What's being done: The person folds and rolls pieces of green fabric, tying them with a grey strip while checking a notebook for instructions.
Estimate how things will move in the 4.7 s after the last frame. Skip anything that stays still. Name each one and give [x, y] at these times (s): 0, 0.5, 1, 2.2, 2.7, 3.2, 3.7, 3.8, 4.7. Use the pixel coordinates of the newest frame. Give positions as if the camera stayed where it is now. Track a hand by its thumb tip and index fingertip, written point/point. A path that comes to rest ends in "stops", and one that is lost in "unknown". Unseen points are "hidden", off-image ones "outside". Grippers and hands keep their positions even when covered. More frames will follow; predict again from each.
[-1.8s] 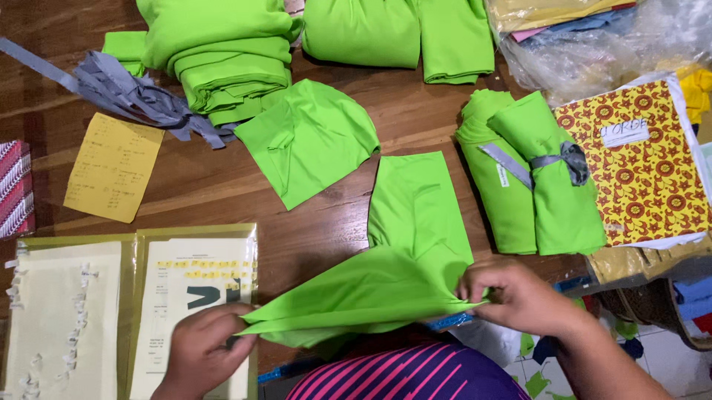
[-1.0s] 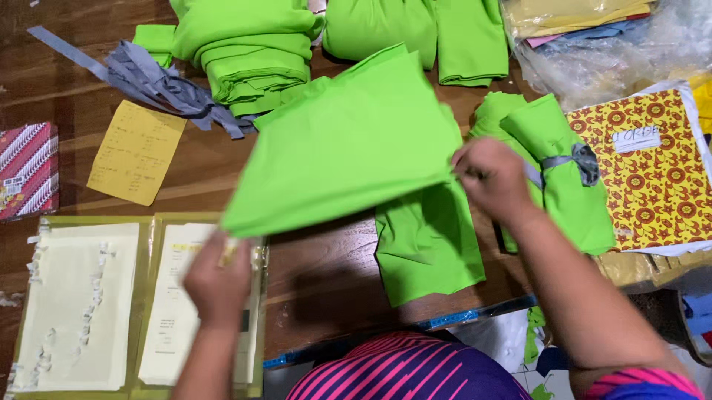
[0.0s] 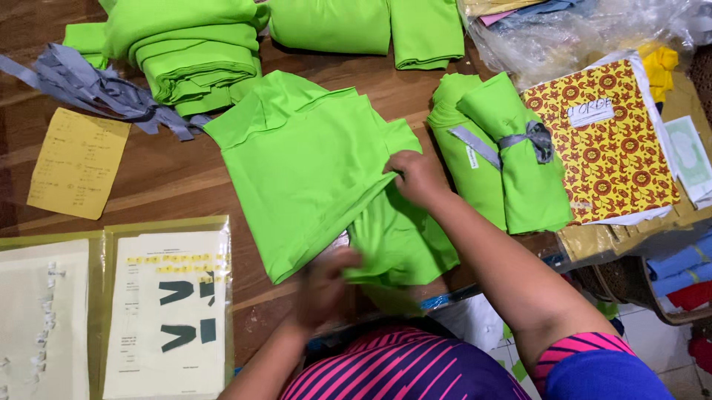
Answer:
long green fabric piece: [400, 244] [357, 269] [356, 282] [328, 142] [412, 94] [378, 177] [355, 178] [359, 182] [295, 4]
left hand: [349, 275]/[358, 267] [257, 319]/[268, 311] [326, 328]/[329, 331] [168, 134]/[185, 118] [126, 141]/[137, 119] [169, 173]/[177, 160] [322, 191]/[328, 193] [325, 192]/[330, 191] [156, 84]/[122, 78]
right hand: [397, 175]/[388, 171] [355, 299]/[349, 279] [361, 256]/[365, 257] [458, 84]/[452, 61] unknown

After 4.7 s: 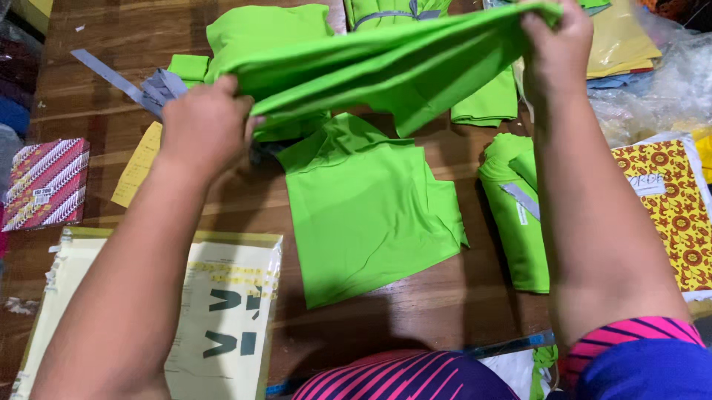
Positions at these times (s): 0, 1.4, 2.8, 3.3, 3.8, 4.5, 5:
green fabric piece (outer layer of the roll): [367, 222] [367, 222] hidden hidden hidden hidden [399, 240]
long green fabric piece: [384, 69] [373, 150] [404, 258] [396, 305] [396, 305] [396, 305] hidden
small green fabric piece: [328, 139] hidden [341, 191] [258, 141] [419, 228] [433, 208] [408, 224]
left hand: [262, 123]/[236, 116] [260, 186]/[259, 185] [331, 217]/[320, 211] [259, 137]/[253, 130] [364, 197]/[359, 186] [380, 196]/[390, 168] [336, 300]/[355, 270]
right hand: [521, 18]/[531, 11] [524, 157]/[522, 144] [421, 353]/[388, 342] [406, 324]/[385, 312] [462, 244]/[439, 232] [453, 230]/[478, 199] [376, 335]/[387, 286]

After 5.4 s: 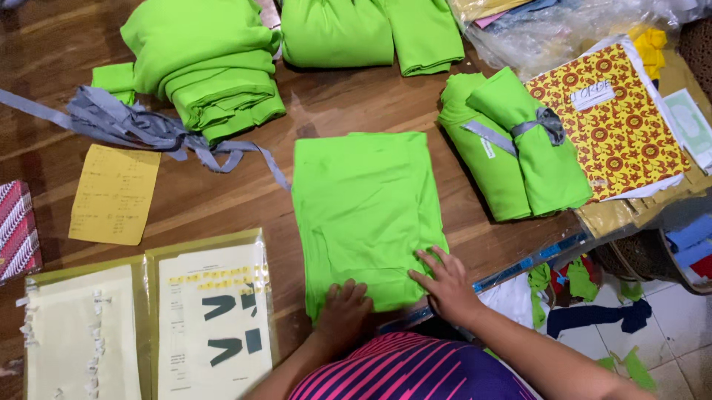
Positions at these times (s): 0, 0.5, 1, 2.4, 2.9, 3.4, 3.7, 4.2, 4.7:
green fabric piece (outer layer of the roll): [367, 222] [362, 226] [364, 221] [376, 229] [368, 218] [363, 226] [359, 232] [355, 234] [356, 237]
left hand: [369, 309]/[365, 305] [352, 284]/[350, 274] [335, 276]/[332, 268] [383, 280]/[378, 263] [375, 255]/[375, 242] [359, 251]/[354, 229] [355, 259]/[347, 233] [328, 227]/[330, 231] [327, 258]/[317, 266]
right hand: [429, 290]/[410, 272] [422, 258]/[410, 250] [420, 284]/[395, 270] [415, 262]/[395, 250] [393, 240]/[378, 234] [374, 240]/[364, 228] [359, 220]/[356, 220] [378, 235]/[359, 222] [375, 267]/[369, 256]

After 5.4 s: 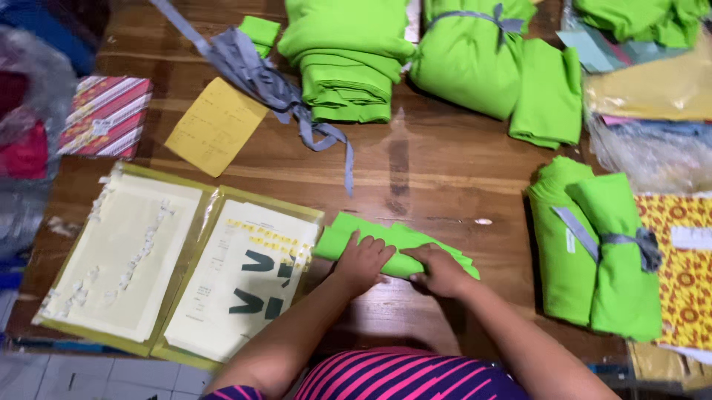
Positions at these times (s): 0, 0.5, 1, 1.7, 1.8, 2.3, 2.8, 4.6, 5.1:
green fabric piece (outer layer of the roll): [395, 250] [384, 244] [352, 260] [347, 265] [347, 265] [349, 267] [348, 269] [244, 122] [343, 245]
grey fabric strip: [340, 141] [340, 141] [340, 141] [312, 139] [292, 140] [391, 114] [368, 166] [523, 305] [527, 304]
pile of grey fabric strips: [254, 72] [254, 72] [254, 72] [254, 72] [253, 75] [284, 109] [283, 113] [298, 155] [298, 155]
left hand: [387, 282]/[392, 249] [400, 272]/[387, 274] [355, 255]/[355, 251] [360, 276]/[357, 264] [360, 275]/[356, 263] [359, 270]/[357, 261] [353, 268]/[352, 259] [258, 114]/[254, 113] [363, 240]/[353, 224]
right hand: [412, 277]/[401, 251] [404, 258]/[409, 243] [365, 240]/[372, 254] [318, 162]/[317, 165] [302, 136]/[295, 132] [410, 137]/[413, 138] [394, 181]/[394, 187] [687, 353]/[686, 357] [444, 270]/[450, 255]

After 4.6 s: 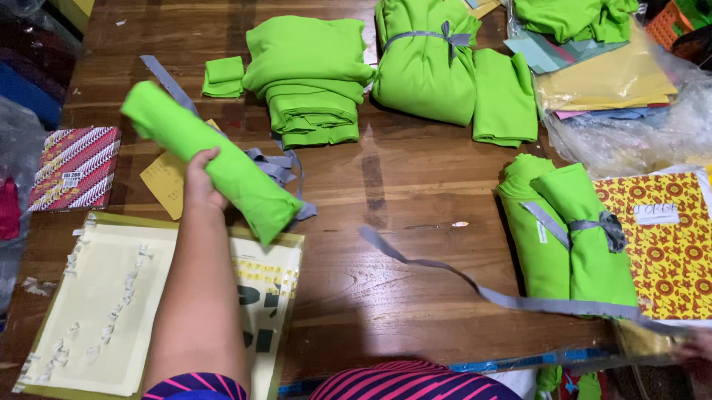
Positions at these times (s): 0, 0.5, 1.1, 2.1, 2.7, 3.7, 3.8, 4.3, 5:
green fabric piece (outer layer of the roll): [211, 159] [324, 267] [379, 298] [399, 292] [392, 293] [385, 307] [387, 310] [393, 317] [394, 318]
grey fabric strip: [512, 300] [511, 300] [512, 304] [436, 255] [431, 255] [414, 314] [413, 313] [393, 286] [403, 264]
left hand: [224, 150]/[221, 149] [343, 259]/[333, 245] [375, 269]/[380, 291] [390, 303]/[376, 294] [394, 302]/[382, 276] [370, 271]/[373, 292] [376, 279]/[379, 289] [389, 291]/[397, 298] [386, 288]/[390, 289]
right hand: [669, 325]/[669, 329] [428, 277]/[432, 261] [374, 286]/[373, 287] [391, 300]/[386, 294] [388, 296]/[386, 299] [415, 320]/[416, 321] [430, 312]/[429, 313] [385, 255]/[384, 244] [393, 306]/[390, 300]

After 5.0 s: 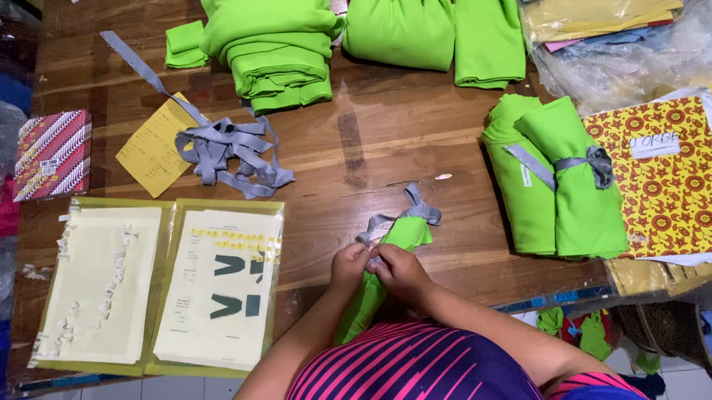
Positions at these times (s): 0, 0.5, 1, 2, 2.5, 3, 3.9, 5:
green fabric piece (outer layer of the roll): [378, 276] [385, 273] [380, 266] [389, 254] [470, 228] [610, 156] [601, 152] [563, 176]
grey fabric strip: [384, 222] [382, 226] [380, 224] [393, 238] [468, 200] [600, 120] [602, 115] [571, 145]
left hand: [371, 248]/[375, 248] [370, 271]/[357, 238] [381, 271]/[383, 260] [384, 280]/[374, 237] [435, 268]/[427, 218] [384, 287]/[383, 266] [376, 297]/[379, 277] [590, 149]/[526, 152]
right hand: [374, 264]/[370, 258] [377, 269]/[372, 264] [383, 264]/[382, 266] [404, 233]/[416, 173] [463, 224]/[472, 201] [599, 149]/[623, 137] [584, 149]/[614, 139] [590, 180]/[575, 166]

